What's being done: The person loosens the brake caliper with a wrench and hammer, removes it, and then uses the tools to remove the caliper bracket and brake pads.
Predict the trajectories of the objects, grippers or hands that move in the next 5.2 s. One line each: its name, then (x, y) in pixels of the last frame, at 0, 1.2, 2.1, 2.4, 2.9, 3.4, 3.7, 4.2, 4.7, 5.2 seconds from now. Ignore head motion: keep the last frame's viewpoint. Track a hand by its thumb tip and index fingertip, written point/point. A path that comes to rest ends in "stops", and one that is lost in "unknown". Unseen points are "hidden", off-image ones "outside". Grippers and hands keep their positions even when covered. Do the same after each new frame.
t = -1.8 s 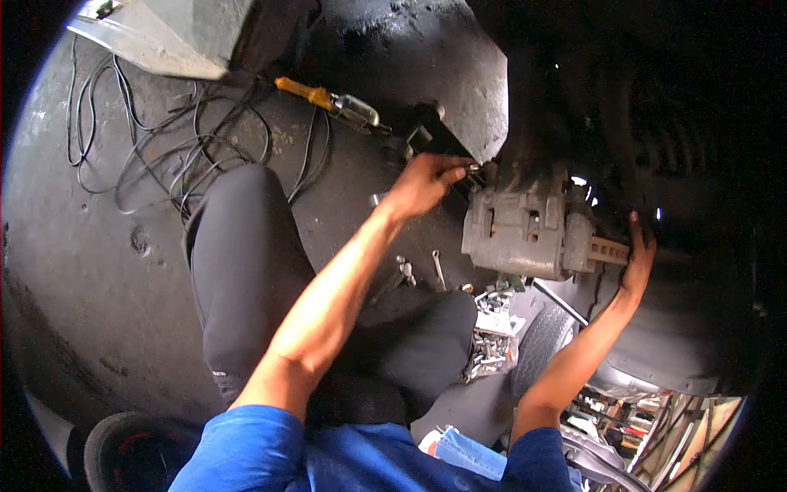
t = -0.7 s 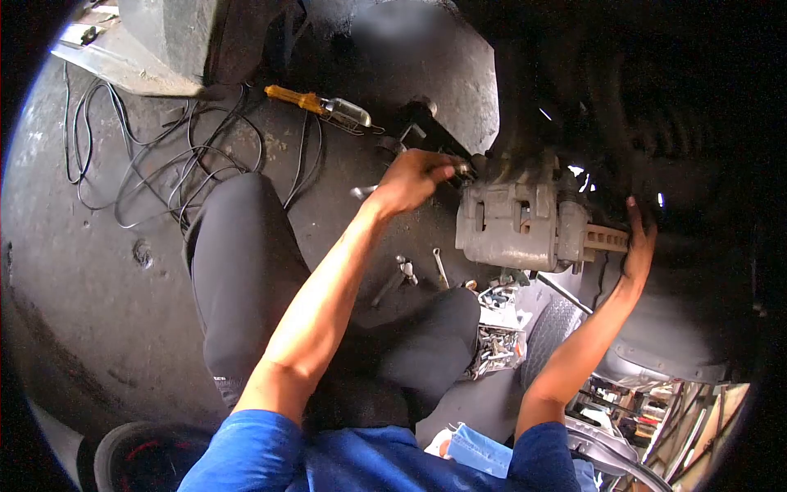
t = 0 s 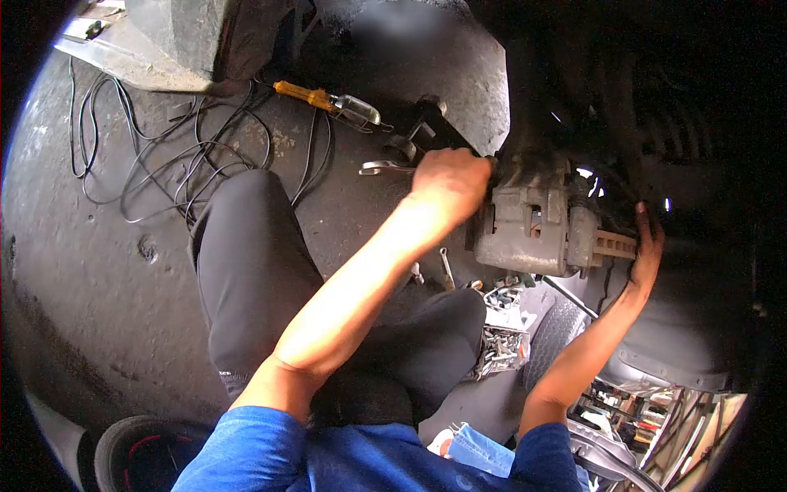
large steel combination wrench: (411, 170) (408, 187) (417, 184) (405, 175) (403, 185) (427, 162) (420, 168) (420, 172) (421, 170) (445, 181)
ball-peen hammer with black handle: (414, 276) (414, 276) (414, 276) (414, 276) (414, 276) (414, 276) (414, 276) (414, 276) (414, 276) (437, 271)
left hand: (471, 182)/(467, 179) (467, 185)/(475, 179) (469, 185)/(479, 176) (467, 184)/(467, 174) (464, 189)/(470, 180) (482, 179)/(484, 169) (471, 190)/(477, 178) (470, 169)/(458, 177) (477, 176)/(478, 170) (489, 204)/(487, 175)
right hand: (638, 210)/(645, 205) (638, 209)/(647, 200) (638, 207)/(643, 200) (640, 208)/(643, 205) (639, 210)/(645, 208) (639, 210)/(645, 209) (638, 209)/(643, 204) (641, 212)/(641, 201) (447, 269)/(455, 281) (437, 268)/(430, 278)

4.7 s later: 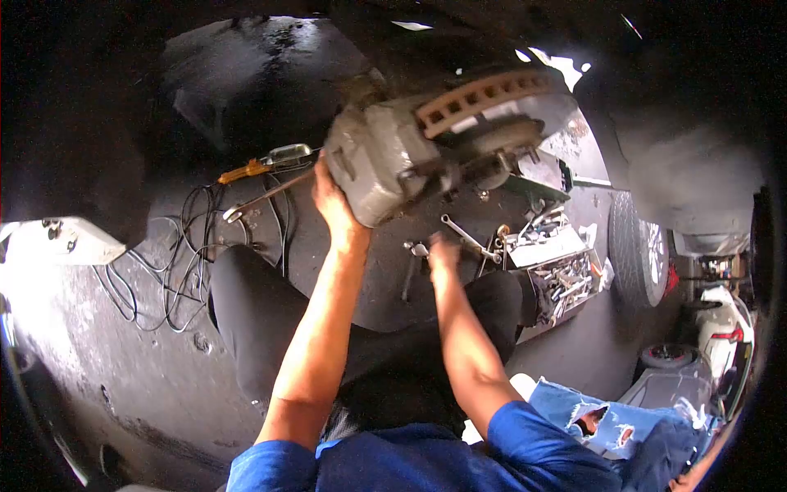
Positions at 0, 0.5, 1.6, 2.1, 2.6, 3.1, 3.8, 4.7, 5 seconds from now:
ball-peen hammer with black handle: (411, 264) (434, 242) (499, 216) (496, 219) (512, 238) (510, 325) (156, 351) (237, 242) (212, 263)
left hand: (319, 159)/(337, 147) (361, 168)/(342, 146) (348, 184)/(329, 165) (329, 159)/(335, 149) (327, 158)/(336, 138) (323, 159)/(340, 154) (318, 158)/(336, 157) (339, 176)/(350, 172) (336, 169)/(347, 166)
right hand: (439, 236)/(460, 241) (432, 240)/(434, 252) (486, 206)/(493, 211) (480, 221)/(485, 205) (505, 230)/(507, 227) (473, 346)/(477, 299) (173, 323)/(200, 217) (235, 270)/(258, 272) (196, 269)/(220, 258)

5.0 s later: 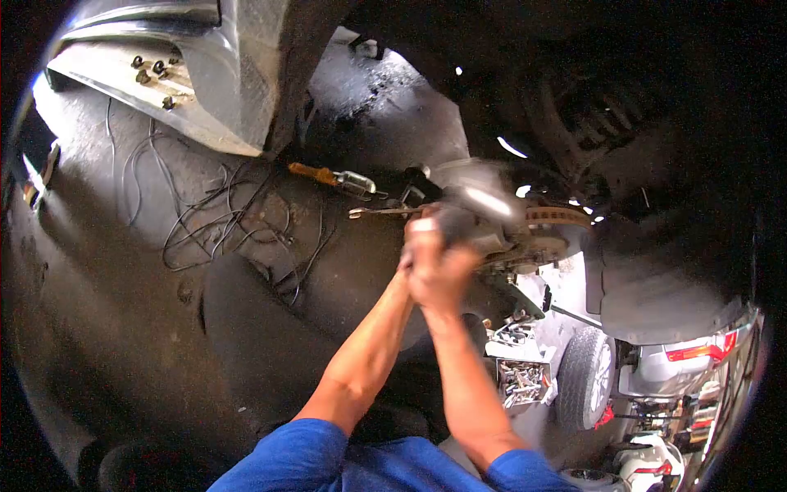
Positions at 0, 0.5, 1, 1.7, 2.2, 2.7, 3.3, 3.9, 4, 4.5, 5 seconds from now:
large steel combination wrench: (385, 212) (394, 212) (390, 195) (401, 196) (392, 198) (410, 225) (406, 224) stops
ball-peen hammer with black handle: (453, 224) (630, 223) (612, 213) (613, 213) (609, 211) (473, 248) (488, 247) (463, 250) (455, 248) (478, 243) (487, 237)
left hand: (441, 217)/(443, 219) (436, 205)/(443, 207) (433, 195)/(437, 193) (435, 192)/(438, 200) (441, 199)/(447, 206) (444, 217)/(448, 222) (445, 218)/(449, 220) (446, 220)/(451, 216) (440, 222)/(447, 217) (443, 221)/(447, 223) (445, 216)/(450, 217)
right hand: (436, 220)/(437, 224) (622, 215)/(606, 212) (617, 204)/(608, 195) (620, 209)/(609, 196) (614, 204)/(604, 197) (464, 260)/(456, 264) (482, 260)/(474, 270) (443, 264)/(441, 277) (430, 261)/(431, 273) (482, 262)/(474, 254) (476, 257)/(471, 266)

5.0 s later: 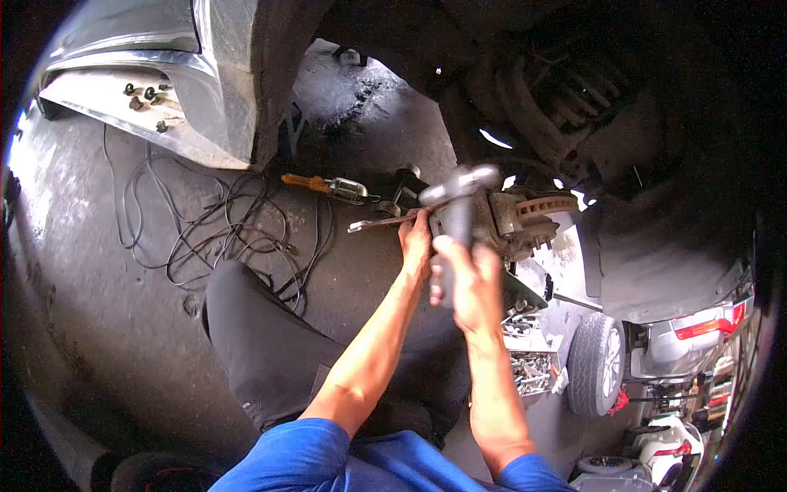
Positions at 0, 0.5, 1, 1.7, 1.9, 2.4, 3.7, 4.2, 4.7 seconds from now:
large steel combination wrench: (386, 221) (380, 222) (388, 221) (456, 170) (451, 172) (472, 152) (455, 151) (452, 153) (447, 155)
ball-peen hammer with black handle: (457, 221) (463, 224) (595, 184) (595, 189) (595, 188) (596, 191) (596, 178) (623, 178) (589, 186)
left hand: (428, 209)/(433, 211) (423, 216)/(430, 214) (430, 212)/(432, 212) (473, 169)/(477, 162) (497, 169)/(495, 162) (505, 173)/(490, 165) (497, 168)/(480, 175) (490, 170)/(477, 174) (493, 170)/(474, 173)
right hand: (447, 241)/(446, 251) (459, 250)/(451, 260) (589, 188)/(582, 184) (591, 193)/(582, 188) (591, 193)/(583, 188) (592, 196)/(582, 189) (582, 189)/(561, 203) (614, 194)/(597, 198) (595, 200)/(576, 210)

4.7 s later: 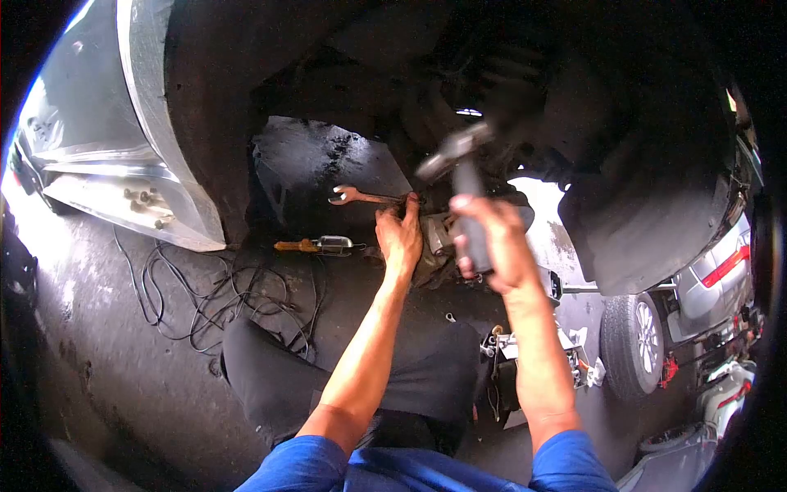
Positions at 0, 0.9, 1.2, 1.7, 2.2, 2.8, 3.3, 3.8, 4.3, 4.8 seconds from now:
large steel combination wrench: (371, 198) (368, 202) (365, 203) (370, 202) (371, 201) (401, 179) (403, 171) (387, 178) stops
ball-peen hammer with black handle: (466, 184) (559, 151) (459, 179) (515, 170) (514, 168) (517, 165) (459, 188) (467, 186) (609, 173) (623, 173)
right hand: (470, 195)/(467, 211) (550, 166)/(531, 178) (463, 195)/(460, 214) (511, 171)/(505, 171) (505, 171)/(501, 174) (513, 170)/(505, 169) (468, 184)/(453, 188) (467, 195)/(456, 207) (607, 167)/(590, 168) (617, 162)/(604, 165)

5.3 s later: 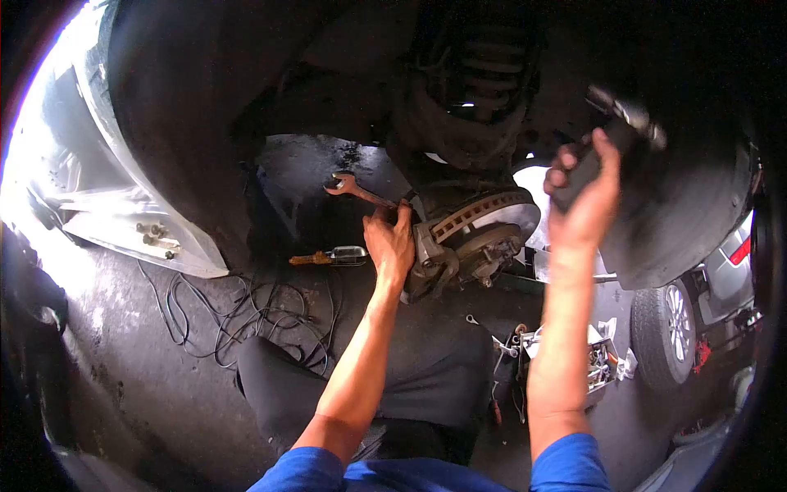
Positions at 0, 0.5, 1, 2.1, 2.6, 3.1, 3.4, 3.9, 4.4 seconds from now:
large steel combination wrench: (366, 196) (368, 196) (316, 228) (347, 280) (352, 279) (347, 280) (349, 278) (345, 279) (328, 264)
ball-peen hammer with black handle: (605, 149) (523, 153) (501, 160) (506, 165) (344, 283) (331, 282) (354, 234) (485, 165) (510, 168)
left hand: (403, 205)/(394, 206) (402, 204)/(398, 206) (349, 223)/(351, 221) (365, 256)/(383, 257) (381, 260)/(392, 259) (373, 253)/(386, 255) (375, 259)/(388, 259) (372, 256)/(385, 255) (359, 244)/(361, 239)
right hand: (581, 142)/(560, 140) (504, 155)/(504, 153) (491, 166)/(488, 166) (495, 167)/(493, 165) (335, 301)/(347, 300) (329, 287)/(339, 285) (311, 278)/(323, 271) (454, 184)/(473, 173) (498, 181)/(502, 184)

